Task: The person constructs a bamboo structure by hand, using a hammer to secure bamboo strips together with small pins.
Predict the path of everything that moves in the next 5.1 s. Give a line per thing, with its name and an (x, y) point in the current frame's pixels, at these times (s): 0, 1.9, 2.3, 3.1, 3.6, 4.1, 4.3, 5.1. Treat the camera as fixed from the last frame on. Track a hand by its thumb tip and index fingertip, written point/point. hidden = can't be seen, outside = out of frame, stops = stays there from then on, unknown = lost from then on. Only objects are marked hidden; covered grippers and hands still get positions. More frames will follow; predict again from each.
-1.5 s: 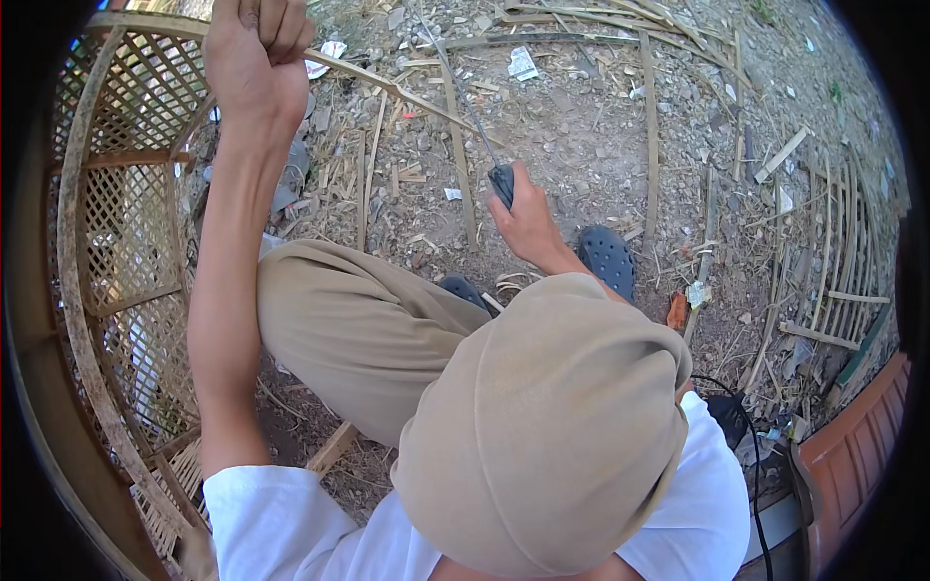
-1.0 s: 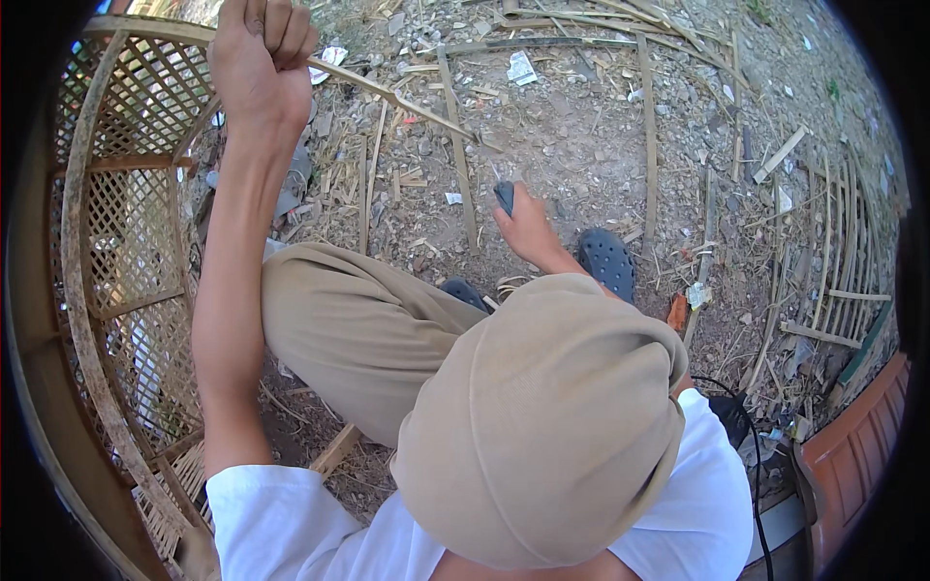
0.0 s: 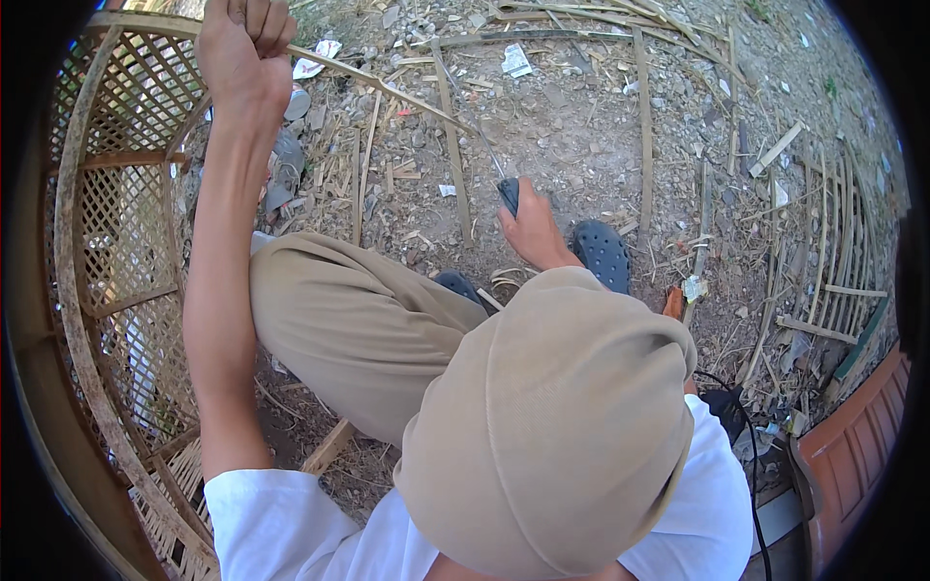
pale bamboo strip: (381, 86) (364, 73) (476, 96) (495, 179) (487, 165) (502, 96) (511, 90) (546, 165)
machete with dark handle: (493, 157) (671, 184) (633, 144) (662, 189) (655, 198) (734, 234) (741, 250) (752, 242)
left hand: outside/(231, 26) (182, 100)/(183, 116) (216, 103)/(210, 131) (339, 143)/(331, 163) (320, 126)/(310, 148) (328, 87)/(321, 109) (327, 90)/(320, 111) (401, 118)/(391, 140)
right hand: (503, 210)/(519, 196) (691, 223)/(708, 211) (708, 136)/(665, 121) (661, 232)/(681, 215) (676, 249)/(694, 237) (720, 281)/(735, 290) (726, 293)/(740, 302) (673, 196)/(671, 197)

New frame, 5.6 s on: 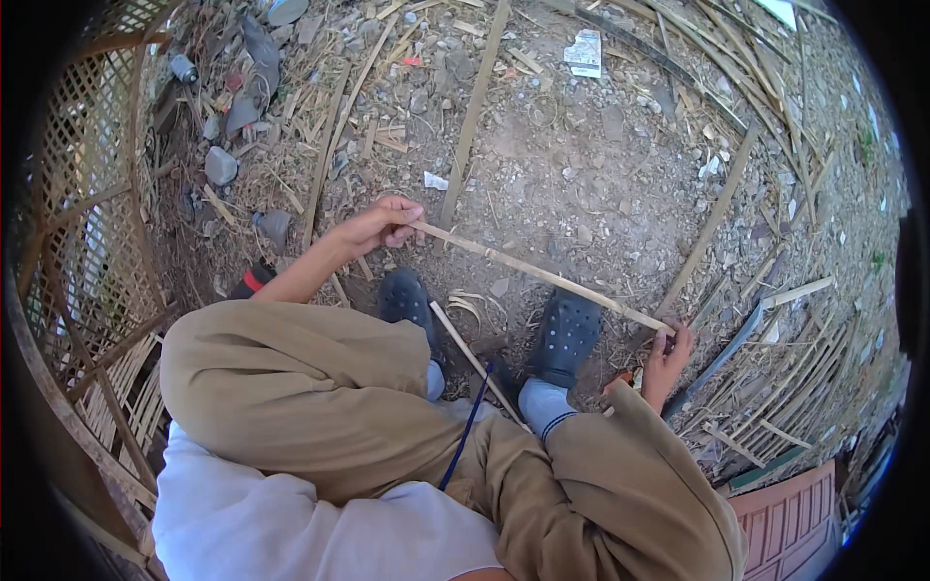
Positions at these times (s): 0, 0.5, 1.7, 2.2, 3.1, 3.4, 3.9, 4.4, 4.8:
pale bamboo strip: (538, 272) (499, 268) (388, 165) (385, 144) (502, 153) (522, 166) (538, 192) (547, 271) (546, 267)
hammer with dark handle: (507, 382) (507, 382) (501, 365) (510, 370) (646, 315) (713, 308) (729, 309) (720, 319) (720, 319)
left hand: (419, 205)/(418, 229) (330, 225)/(352, 228) (262, 207)/(274, 199) (260, 212)/(270, 203) (270, 187)/(284, 175) (309, 178)/(322, 171) (342, 171)/(360, 166) (404, 191)/(419, 198) (415, 183)/(421, 190)
right hand: (660, 331)/(664, 323) (671, 334)/(672, 319) (501, 372)/(517, 354) (500, 352)/(510, 356) (611, 312)/(620, 299) (691, 296)/(701, 301) (705, 306)/(718, 309) (672, 308)/(674, 302) (659, 323)/(675, 311)

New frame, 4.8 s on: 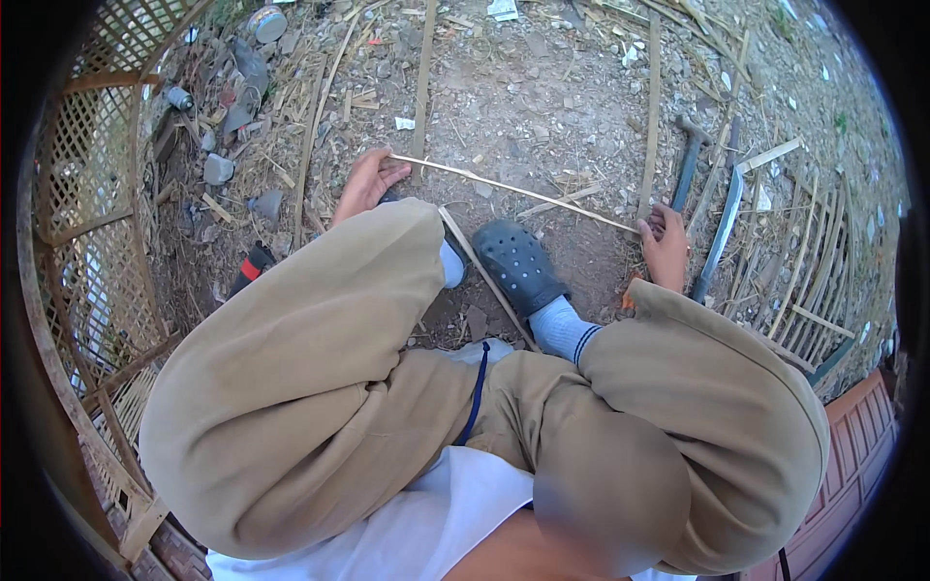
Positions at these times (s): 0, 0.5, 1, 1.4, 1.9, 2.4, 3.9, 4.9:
pale bamboo strip: (516, 190) (523, 204) (523, 166) (528, 152) (526, 156) (523, 135) (521, 144) (523, 151)
left hand: (385, 146)/(392, 153) (412, 168)/(410, 164) (427, 170)/(411, 155) (410, 156)/(398, 143) (410, 156)/(397, 139) (402, 155)/(385, 124) (374, 131)/(388, 121) (389, 147)/(391, 127)
right hand: (643, 222)/(655, 207) (630, 256)/(636, 217) (637, 196)/(637, 169) (641, 180)/(644, 160) (663, 184)/(661, 180) (657, 169)/(658, 165) (664, 171)/(663, 169) (664, 166)/(644, 153)

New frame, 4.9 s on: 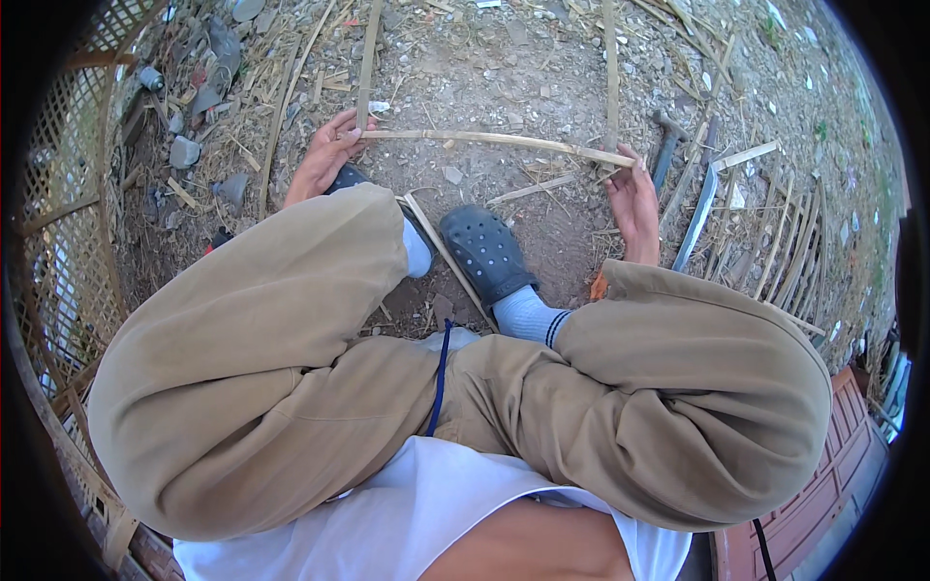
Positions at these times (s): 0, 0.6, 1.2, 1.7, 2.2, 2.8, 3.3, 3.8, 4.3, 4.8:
left hand: (361, 131)/(363, 110) (359, 130)/(361, 109) (359, 128)/(364, 111) (360, 133)/(365, 114) (360, 136)/(367, 116) (368, 127)/(369, 115) (364, 120)/(373, 111) (369, 134)/(377, 127) (358, 142)/(369, 128) (346, 149)/(364, 134)
right hand: (640, 159)/(620, 146) (651, 165)/(631, 149) (633, 167)/(631, 158) (628, 170)/(626, 159) (626, 170)/(621, 162) (632, 165)/(631, 159) (632, 161)/(635, 158) (636, 168)/(639, 166) (629, 171)/(633, 168) (628, 174)/(632, 172)

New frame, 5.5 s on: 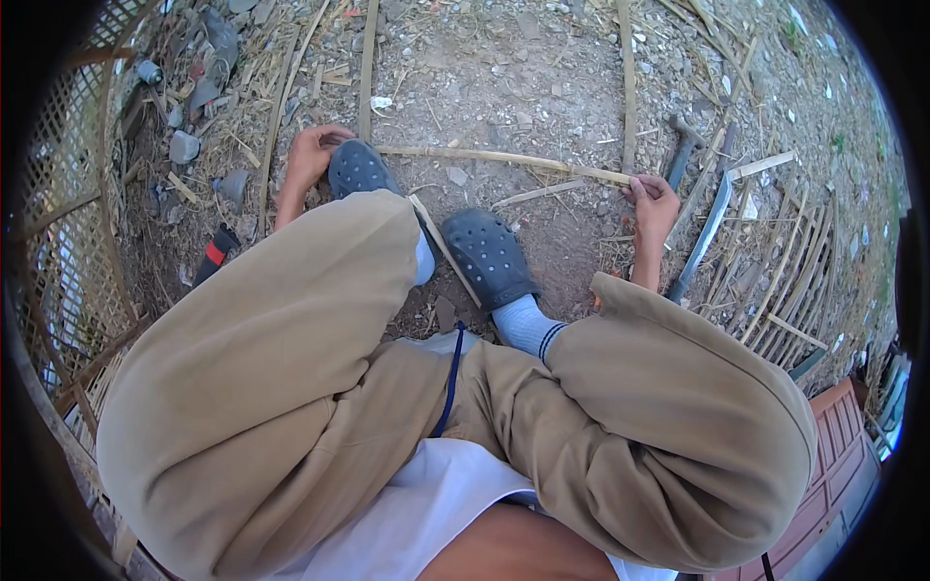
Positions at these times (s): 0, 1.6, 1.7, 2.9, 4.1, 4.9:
pale bamboo strip: (497, 157) (504, 155) (504, 155) (505, 160) (479, 117) (493, 131)
left hand: (344, 150)/(352, 136) (347, 145)/(343, 142) (348, 146)/(343, 143) (292, 111)/(293, 97) (300, 147)/(305, 145) (318, 135)/(323, 133)
right hand: (633, 179)/(636, 177) (635, 183)/(644, 183) (635, 181)/(644, 182) (627, 191)/(636, 180) (607, 142)/(618, 133) (631, 159)/(639, 147)

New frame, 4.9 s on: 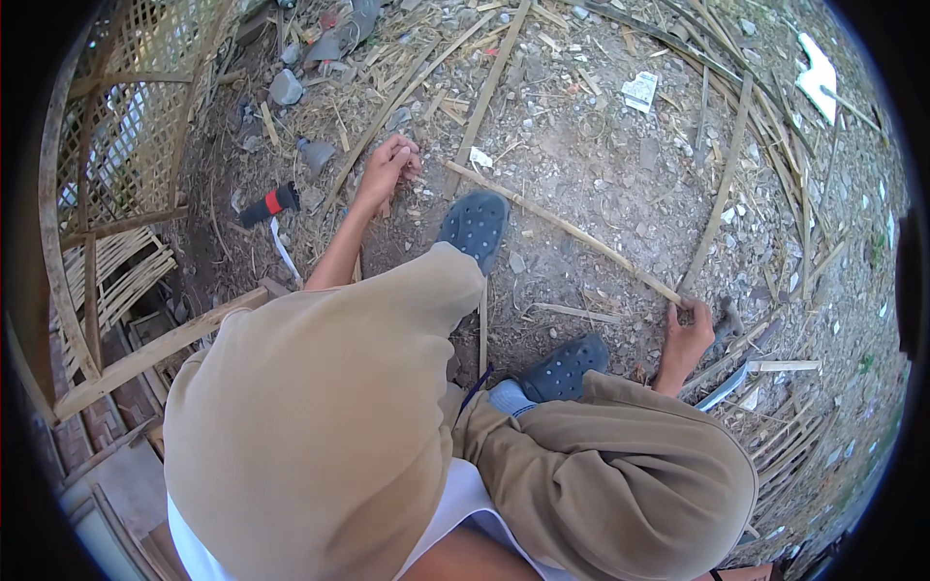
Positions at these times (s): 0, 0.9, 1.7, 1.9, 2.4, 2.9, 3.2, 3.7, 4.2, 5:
pale bamboo strip: (567, 227) (566, 227) (563, 224) (568, 224) (570, 230) (576, 202) (578, 210) (582, 210) (584, 214) (572, 196)
left hand: (411, 153)/(416, 153) (423, 164)/(427, 152) (390, 174)/(395, 163) (411, 177)/(416, 160) (460, 157)/(448, 151) (477, 116)/(468, 112) (475, 130)/(466, 127) (462, 149)/(460, 142) (457, 149)/(451, 140) (462, 140)/(448, 132)
right hand: (673, 309)/(685, 303) (679, 310)/(690, 303) (678, 309)/(689, 303) (678, 309)/(690, 304) (675, 316)/(687, 312) (674, 305)/(685, 302) (678, 303)/(689, 298) (682, 293)/(695, 285) (683, 290)/(691, 286) (675, 292)/(680, 279)

